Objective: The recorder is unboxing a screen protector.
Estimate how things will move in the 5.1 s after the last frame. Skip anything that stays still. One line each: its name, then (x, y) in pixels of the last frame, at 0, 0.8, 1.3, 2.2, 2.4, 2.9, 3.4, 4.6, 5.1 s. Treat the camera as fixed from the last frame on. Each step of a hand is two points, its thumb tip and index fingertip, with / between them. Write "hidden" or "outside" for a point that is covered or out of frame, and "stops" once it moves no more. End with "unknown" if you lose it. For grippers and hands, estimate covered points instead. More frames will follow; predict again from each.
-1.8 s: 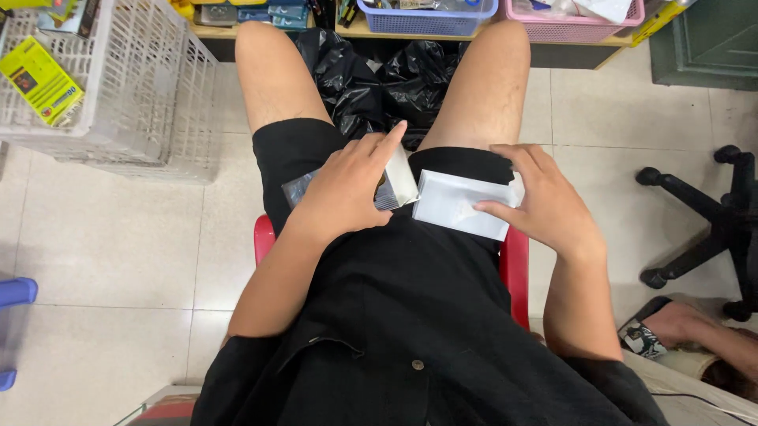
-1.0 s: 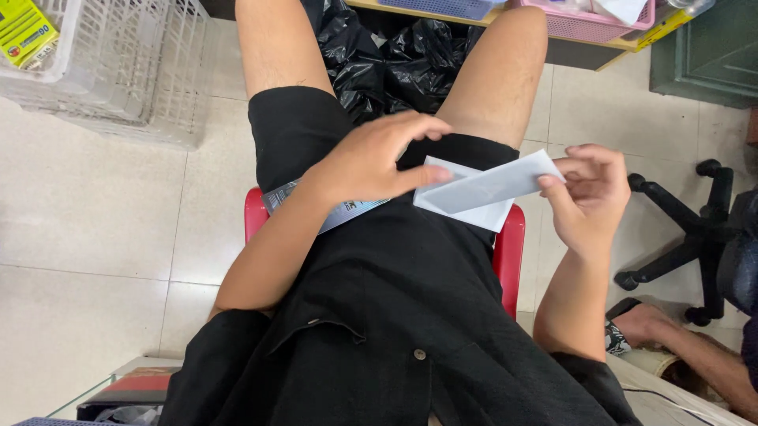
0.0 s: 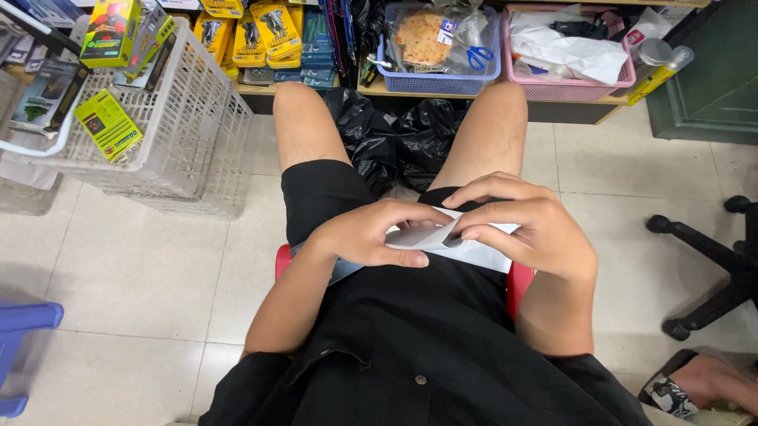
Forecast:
white protector sleeve: (426, 234) (406, 184) (417, 237) (365, 195) (369, 189) (387, 195) (406, 209) (424, 215) (420, 210)
black glass screen protector: (454, 238) (527, 222) (452, 235) (399, 177) (405, 176) (418, 190) (431, 206) (465, 215) (603, 197)
left hand: (424, 264)/(450, 221) (418, 201)/(432, 184) (419, 269)/(469, 223) (351, 179)/(422, 162) (357, 182)/(412, 178) (371, 190)/(422, 183) (392, 200)/(449, 228) (427, 224)/(444, 208) (423, 219)/(417, 185)
right hand: (463, 238)/(456, 225) (606, 213)/(589, 202) (487, 179)/(482, 180) (387, 312)/(369, 255) (396, 313)/(370, 245) (444, 292)/(389, 217) (462, 269)/(412, 196) (485, 205)/(492, 187) (659, 203)/(678, 192)

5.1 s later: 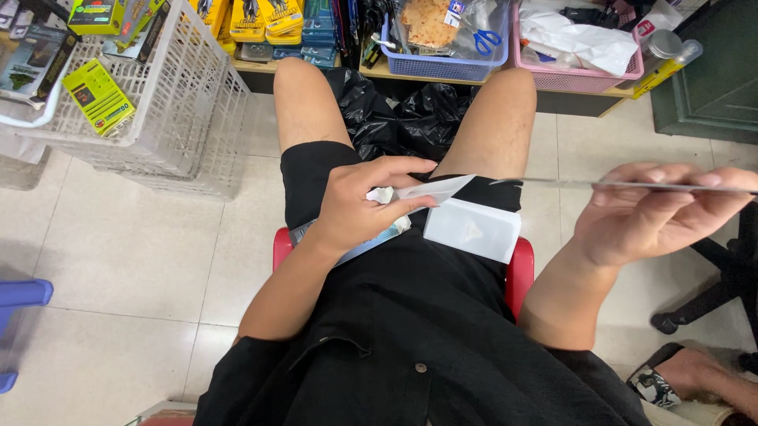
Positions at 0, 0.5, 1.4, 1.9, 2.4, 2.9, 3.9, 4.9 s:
printed screen protector box: (353, 243) (353, 243) (353, 243) (353, 243) (371, 223) (378, 200) (370, 211) (366, 216)
white protector sleeve: (429, 191) (398, 186) (407, 179) (417, 181) (484, 156) (464, 169) (427, 201) hidden
black glass screen protector: (616, 186) (522, 181) (441, 173) hidden hidden hidden hidden hidden
white protector sleeve: (471, 231) (471, 231) (471, 231) (471, 231) (471, 231) (471, 231) hidden (524, 205)
left hand: (431, 200)/(428, 164) (416, 193)/(414, 168) (412, 182)/(410, 162) (425, 185)/(424, 166) (395, 237)/(392, 187) (393, 224)/(388, 162) (396, 232)/(383, 174) (415, 223)/(410, 171)
right hand: (675, 193)/(693, 183) (563, 175)/(592, 167) (460, 181)/(473, 172) (427, 189)/(435, 159) (489, 157)/(505, 151) (487, 173)/(512, 167) (436, 214)/(450, 188) (562, 199)/(582, 181)

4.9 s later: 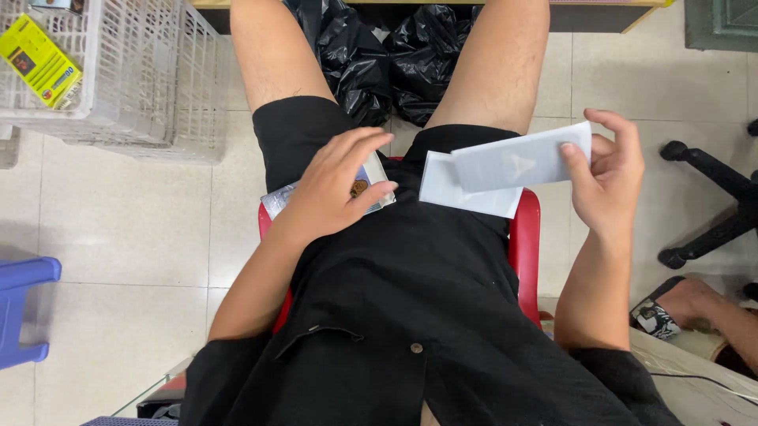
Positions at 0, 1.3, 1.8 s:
printed screen protector box: (343, 189) (263, 222) (263, 222)
white protector sleeve: (521, 159) (425, 206) (415, 193)
left hand: (397, 193)/(387, 134) (414, 266)/(445, 182) (400, 240)/(427, 181)
right hand: (562, 149)/(586, 126) (462, 187)/(471, 180) (481, 176)/(489, 170)

